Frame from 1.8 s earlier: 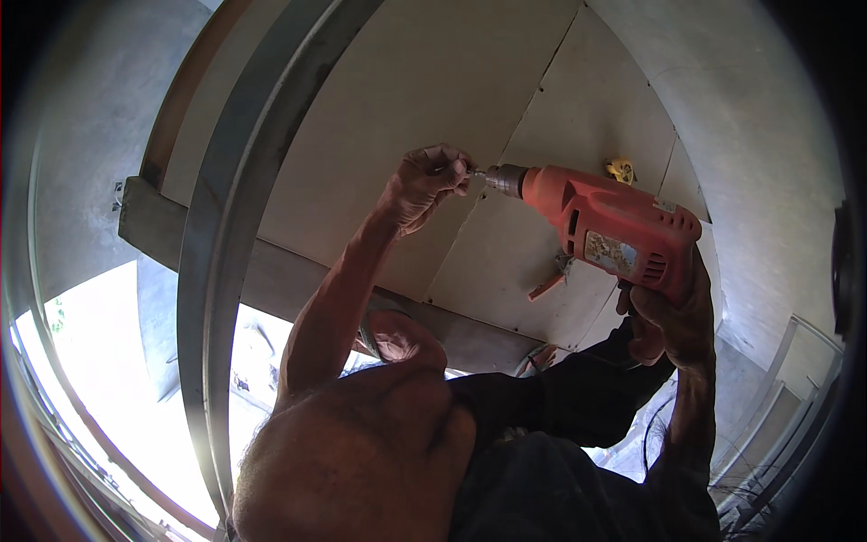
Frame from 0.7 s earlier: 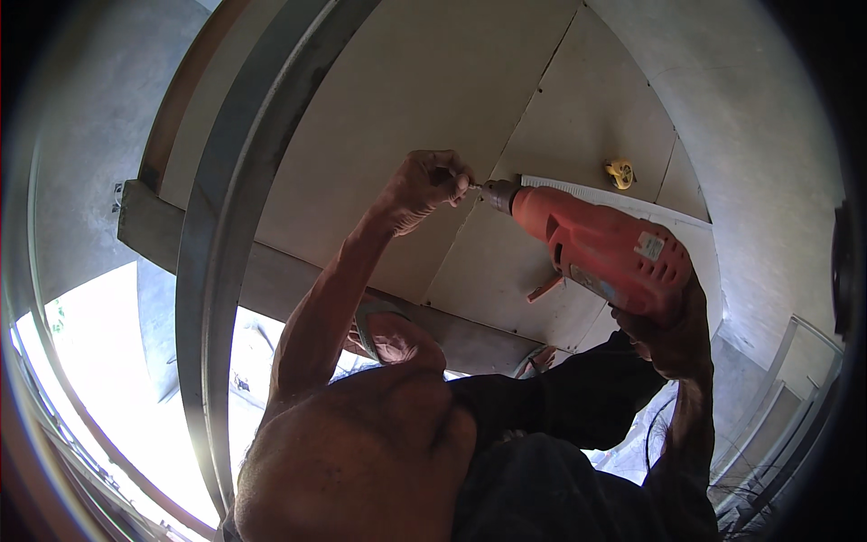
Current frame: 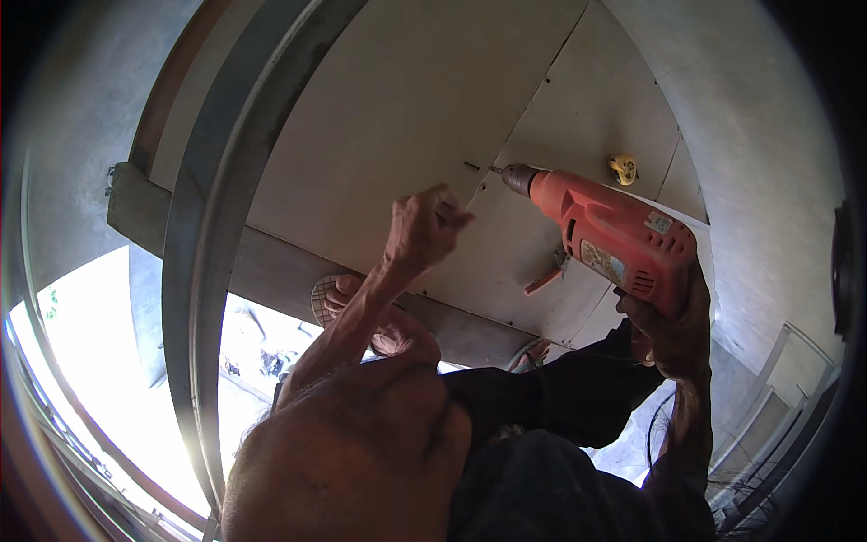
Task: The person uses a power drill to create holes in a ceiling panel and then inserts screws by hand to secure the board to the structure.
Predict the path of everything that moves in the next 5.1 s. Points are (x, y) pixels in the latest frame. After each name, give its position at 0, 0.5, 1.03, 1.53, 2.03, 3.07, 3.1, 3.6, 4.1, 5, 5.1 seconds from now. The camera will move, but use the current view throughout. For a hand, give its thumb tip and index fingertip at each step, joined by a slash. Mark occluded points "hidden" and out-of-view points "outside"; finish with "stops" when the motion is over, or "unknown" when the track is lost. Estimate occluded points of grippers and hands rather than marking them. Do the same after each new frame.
red power drill: (612, 233) (625, 225) (601, 237) (601, 233) (597, 236) (591, 239) (597, 242) (585, 256) (592, 251) (580, 255) (581, 253)
small dark screw: (470, 165) (473, 164) (477, 163) (480, 163) (481, 146) (483, 155) (490, 156) (484, 147) (483, 182) stops
left hand: (475, 223)/(465, 214) (492, 155)/(493, 152) (471, 137)/(482, 141) (459, 160)/(465, 146) (473, 152)/(470, 149) (469, 151)/(469, 148) (471, 151)/(472, 150) (481, 146)/(483, 145) (483, 183)/(490, 186) (487, 195)/(498, 197) (487, 196)/(498, 196)
right hand: (631, 299)/(654, 236) (650, 291)/(654, 241) (628, 294)/(610, 261) (628, 281)/(606, 255) (627, 284)/(603, 258) (614, 291)/(594, 260) (612, 295)/(597, 262) (579, 321)/(602, 279) (602, 312)/(629, 246) (593, 313)/(620, 249) (594, 311)/(620, 247)

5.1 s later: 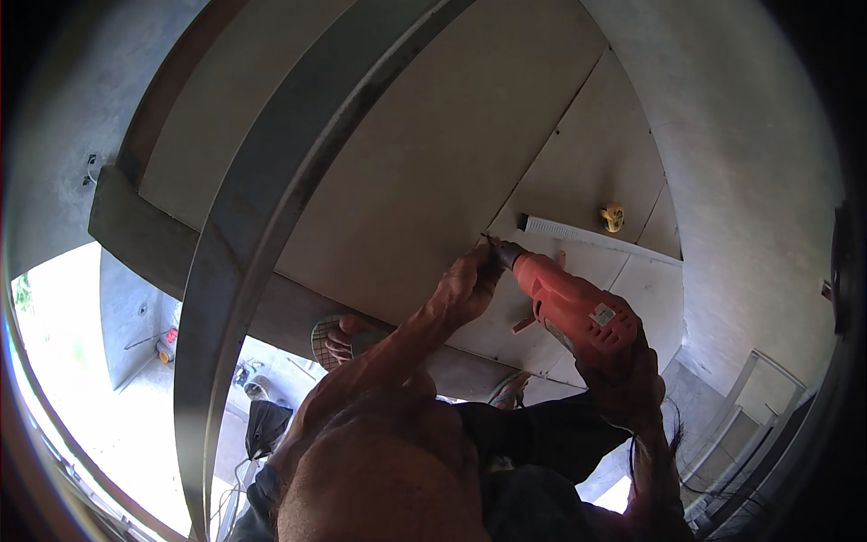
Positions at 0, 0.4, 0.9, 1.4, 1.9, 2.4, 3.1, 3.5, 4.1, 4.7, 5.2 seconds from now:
red power drill: (574, 308) (569, 296) (564, 283) (578, 260) (582, 258) (566, 254) (541, 239) (603, 251) (635, 254) (632, 270) (618, 280)
small dark screw: (484, 236) (478, 236) (477, 235) (481, 252) (481, 252) (481, 252) (481, 252) (481, 252) (481, 252) (481, 252) (500, 229)
left hand: (482, 239)/(492, 241) (474, 239)/(485, 240) (483, 241)/(496, 243) (400, 312)/(409, 244) (416, 315)/(427, 239) (436, 311)/(432, 235) (437, 312)/(434, 238) (434, 313)/(430, 240) (423, 303)/(430, 234) (400, 269)/(421, 236) (500, 259)/(509, 250)
right hand: (583, 359)/(610, 303) (580, 349)/(604, 291) (588, 341)/(597, 269) (607, 304)/(608, 233) (599, 310)/(602, 237) (589, 298)/(583, 225) (576, 281)/(552, 216) (630, 301)/(628, 236) (654, 301)/(635, 288) (642, 318)/(629, 295) (632, 324)/(614, 304)

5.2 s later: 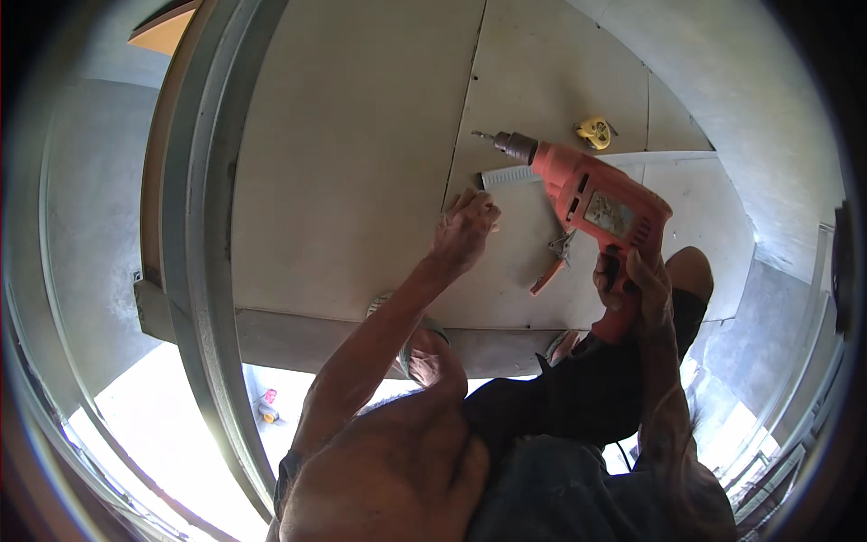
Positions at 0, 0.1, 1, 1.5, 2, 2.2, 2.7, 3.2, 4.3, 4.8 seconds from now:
red power drill: (603, 201) (605, 203) (589, 205) (577, 228) (551, 237) (547, 234) (524, 226) (498, 206) (457, 211) (610, 167)
small dark screw: (418, 207) (419, 201) (432, 145) (409, 168) (446, 207) (451, 207) (441, 207) (414, 214) stops
left hand: (490, 226)/(494, 214) (491, 221)/(495, 212) (422, 144)/(422, 139) (422, 172)/(432, 169) (460, 215)/(467, 211) (468, 213)/(474, 207) (467, 211)/(472, 209) (455, 241)/(459, 236) (449, 267)/(439, 257) (445, 273)/(434, 263)
right hand: (636, 247)/(615, 229) (641, 250)/(616, 237) (642, 254)/(601, 250) (600, 302)/(613, 228) (587, 316)/(579, 204) (585, 312)/(576, 200) (572, 303)/(553, 188) (551, 263)/(517, 155) (519, 241)/(448, 170) (643, 250)/(653, 162)

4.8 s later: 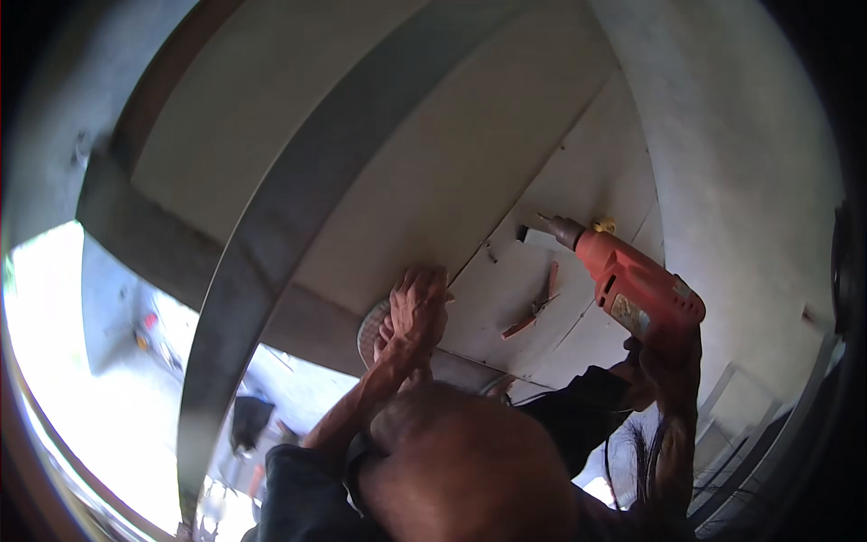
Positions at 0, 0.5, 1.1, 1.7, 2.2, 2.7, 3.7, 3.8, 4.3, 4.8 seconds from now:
red power drill: (637, 287) (616, 308) (615, 308) (622, 307) (615, 301) (609, 305) (582, 315) stops
small dark screw: (490, 256) hidden hidden hidden hidden hidden (521, 226) (519, 225) (494, 240) (491, 248)
left hand: (446, 294)/(441, 281) (484, 265)/(495, 258) (483, 224)/(490, 217) (510, 258)/(516, 255) (563, 252)/(571, 233) (538, 240)/(544, 231) (490, 191)/(491, 185) (488, 191)/(491, 184) (477, 229)/(483, 228) (488, 251)/(493, 244)
right hand: (637, 351)/(662, 297) (627, 357)/(610, 339) (622, 355)/(601, 339) (625, 350)/(608, 332) (620, 346)/(603, 328) (607, 355)/(613, 315) (588, 375)/(594, 321) (585, 374)/(596, 320) (570, 371)/(602, 314) (583, 375)/(611, 318)

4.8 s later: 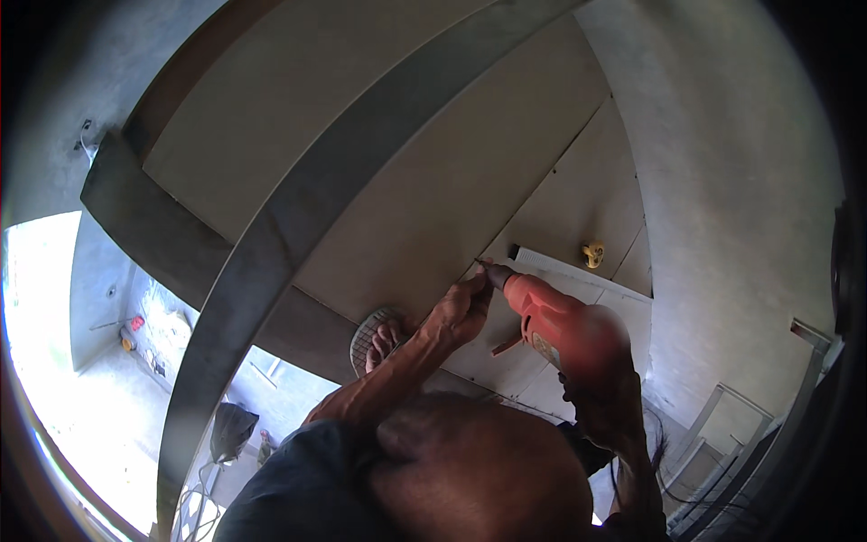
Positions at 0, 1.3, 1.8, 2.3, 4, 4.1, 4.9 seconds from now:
red power drill: (566, 325) (570, 311) (558, 299) (558, 298) (661, 288) (685, 293) (652, 307)
left hand: (475, 268)/(480, 262) (484, 285)/(487, 283) (446, 301)/(438, 281) (445, 302)/(438, 285) (441, 304)/(437, 281) (458, 302)/(459, 254) (241, 298)/(231, 241)
right hand: (568, 381)/(595, 326) (576, 362)/(590, 291) (581, 353)/(585, 274) (581, 352)/(587, 273) (658, 357)/(685, 310) (684, 352)/(691, 318) (650, 338)/(641, 321)

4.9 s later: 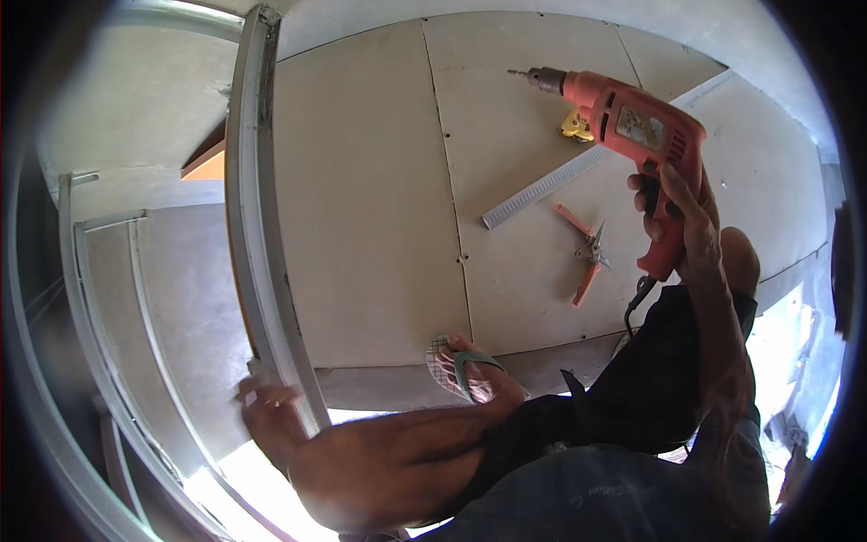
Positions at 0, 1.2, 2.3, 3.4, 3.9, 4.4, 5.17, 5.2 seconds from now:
red power drill: (637, 123) (633, 112) (622, 110) (611, 107) (618, 113) (597, 110) (408, 68) (399, 70)
small dark screw: hidden hidden hidden (385, 69) (385, 68) (407, 69) hidden hidden
left hand: (261, 391)/(260, 377) (557, 483)/(561, 468) (560, 488)/(571, 470) (374, 60)/(379, 68) (377, 67)/(377, 65) (404, 68)/(406, 67) (426, 116)/(428, 116) (427, 117)/(428, 118)
right hand: (667, 164)/(654, 149) (651, 141)/(643, 121) (637, 140)/(628, 117) (639, 156)/(611, 125) (646, 153)/(613, 121) (625, 151)/(601, 142) (446, 89)/(432, 52) (432, 86)/(421, 53)

